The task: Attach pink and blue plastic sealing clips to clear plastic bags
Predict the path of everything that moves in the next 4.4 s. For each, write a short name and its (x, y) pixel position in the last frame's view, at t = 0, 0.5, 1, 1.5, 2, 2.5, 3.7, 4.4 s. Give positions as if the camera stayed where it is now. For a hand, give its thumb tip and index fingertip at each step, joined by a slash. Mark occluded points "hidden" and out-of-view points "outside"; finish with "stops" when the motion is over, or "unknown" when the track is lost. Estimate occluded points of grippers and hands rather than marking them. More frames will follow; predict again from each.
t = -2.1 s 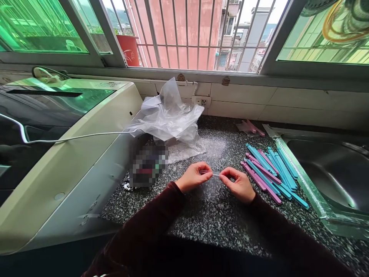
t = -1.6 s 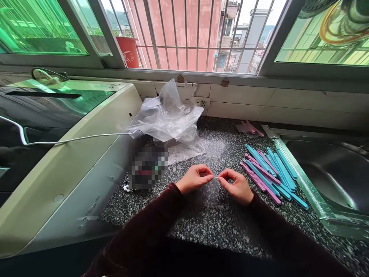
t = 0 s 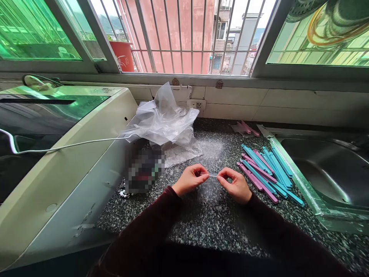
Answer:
small clear plastic bag: (212, 187) (217, 171) (212, 176) (207, 170) (205, 166) (204, 165) (205, 172) (199, 173)
pink sealing clip: (250, 176) (250, 176) (250, 176) (250, 176) (246, 171) (239, 170) (209, 173) (207, 167)
left hand: (210, 176)/(206, 177) (214, 184)/(208, 186) (211, 175)/(207, 177) (204, 166)/(201, 170) (201, 164)/(202, 164) (201, 166)/(200, 167) (205, 166)/(200, 171) (198, 161)/(195, 168)
right hand: (217, 176)/(218, 180) (228, 164)/(230, 167) (220, 172)/(221, 171) (236, 172)/(237, 172) (246, 172)/(249, 174) (239, 169)/(240, 170) (216, 171)/(216, 179) (218, 176)/(220, 168)

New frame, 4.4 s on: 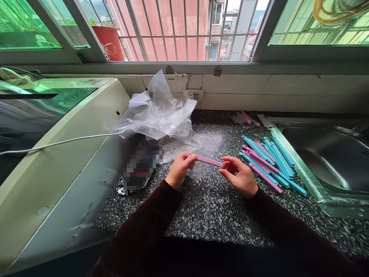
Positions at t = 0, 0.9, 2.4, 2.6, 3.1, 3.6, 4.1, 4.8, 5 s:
small clear plastic bag: (199, 167) (205, 166) (201, 170) (202, 168) (200, 168) (200, 169) (200, 168) (203, 163) (208, 168)
pink sealing clip: (209, 162) (207, 167) (210, 164) (223, 164) (224, 164) (226, 165) (228, 171) (244, 160) (237, 164)
left hand: (198, 154)/(194, 162) (199, 154)/(199, 167) (194, 149)/(196, 161) (193, 149)/(196, 160) (192, 148)/(196, 159) (192, 148)/(194, 159) (191, 147)/(194, 159) (201, 156)/(199, 157) (205, 160)/(208, 160)
right hand: (219, 169)/(221, 160) (220, 169)/(219, 169) (224, 165)/(222, 161) (224, 163)/(224, 159) (226, 162)/(225, 157) (222, 163)/(223, 157) (221, 164)/(222, 162) (235, 157)/(236, 155) (228, 162)/(229, 161)

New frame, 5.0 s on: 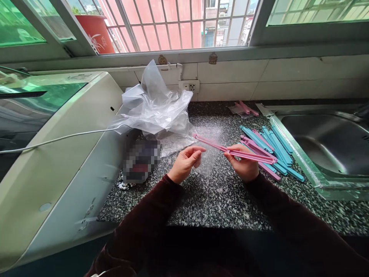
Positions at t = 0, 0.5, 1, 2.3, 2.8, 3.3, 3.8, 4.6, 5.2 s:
pink sealing clip: (230, 151) (223, 157) (222, 156) (221, 154) (221, 156) (221, 153) (218, 153) (207, 151) (205, 153)
left hand: (202, 152)/(205, 152) (201, 149)/(202, 154) (202, 154)/(200, 154) (205, 154)/(201, 156) (203, 150)/(200, 156) (201, 150)/(199, 155) (201, 151)/(199, 156) (202, 152)/(200, 163) (205, 155)/(204, 160)
right hand: (225, 152)/(226, 151) (220, 158)/(221, 157) (220, 158)/(220, 158) (220, 156)/(221, 156) (218, 157)/(220, 156) (223, 156)/(221, 153) (225, 157)/(223, 155) (223, 158)/(218, 151) (222, 158)/(214, 152)

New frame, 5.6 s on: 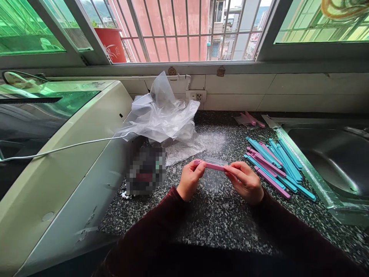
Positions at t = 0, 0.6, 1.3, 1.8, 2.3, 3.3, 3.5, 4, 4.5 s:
small clear plastic bag: (214, 172) (213, 171) (214, 172) (220, 166) (211, 171) (219, 164) (220, 164) (231, 143) (245, 123)
pink sealing clip: (212, 166) (215, 166) (215, 167) (222, 159) (211, 163) (220, 157) (223, 156) (237, 138) (248, 118)
left hand: (205, 161)/(205, 170) (208, 163)/(207, 165) (207, 162)/(206, 165) (216, 180)/(209, 183) (207, 162)/(205, 164) (217, 171)/(212, 172) (216, 169)/(210, 173) (224, 145)/(223, 149) (244, 133)/(246, 128)
right hand: (229, 173)/(222, 168) (227, 171)/(228, 173) (225, 173)/(227, 175) (235, 166)/(235, 169) (216, 179)/(218, 180) (229, 169)/(230, 170) (231, 166)/(234, 168) (243, 147)/(247, 151) (248, 123)/(245, 119)

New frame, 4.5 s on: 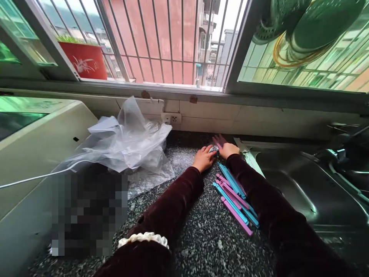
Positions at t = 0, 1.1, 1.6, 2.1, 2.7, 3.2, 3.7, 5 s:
large clear zip bag: (134, 128) (134, 128) (126, 130) (157, 167) (181, 210) (178, 206) (168, 201) (196, 193)
left hand: (214, 159)/(217, 153) (176, 154)/(178, 154) (132, 149)/(132, 143) (140, 140)/(132, 121) (158, 198)/(163, 199) (145, 192)/(149, 194) (124, 187)/(133, 189) (159, 193)/(164, 187)
right hand: (219, 148)/(217, 143) (173, 129)/(175, 130) (135, 116)/(137, 118) (173, 142)/(177, 148) (204, 196)/(208, 202) (210, 197)/(212, 199) unknown

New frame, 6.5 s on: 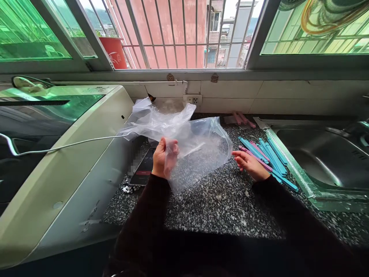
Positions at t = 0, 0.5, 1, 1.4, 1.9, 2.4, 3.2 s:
large clear zip bag: (197, 152) (186, 153) (214, 138) (224, 151) (222, 150) (217, 151) (207, 153)
left hand: (162, 137)/(170, 142) (162, 140)/(169, 156) (169, 152)/(170, 152) (200, 154)/(199, 139) (194, 155)/(194, 151) (189, 150)/(191, 152) (204, 163)/(205, 162)
right hand: (234, 158)/(230, 153) (215, 165)/(211, 154) (253, 148)/(251, 149) (255, 156)/(251, 155) (253, 152)/(252, 152) (256, 151)/(256, 153) (221, 165)/(220, 163)

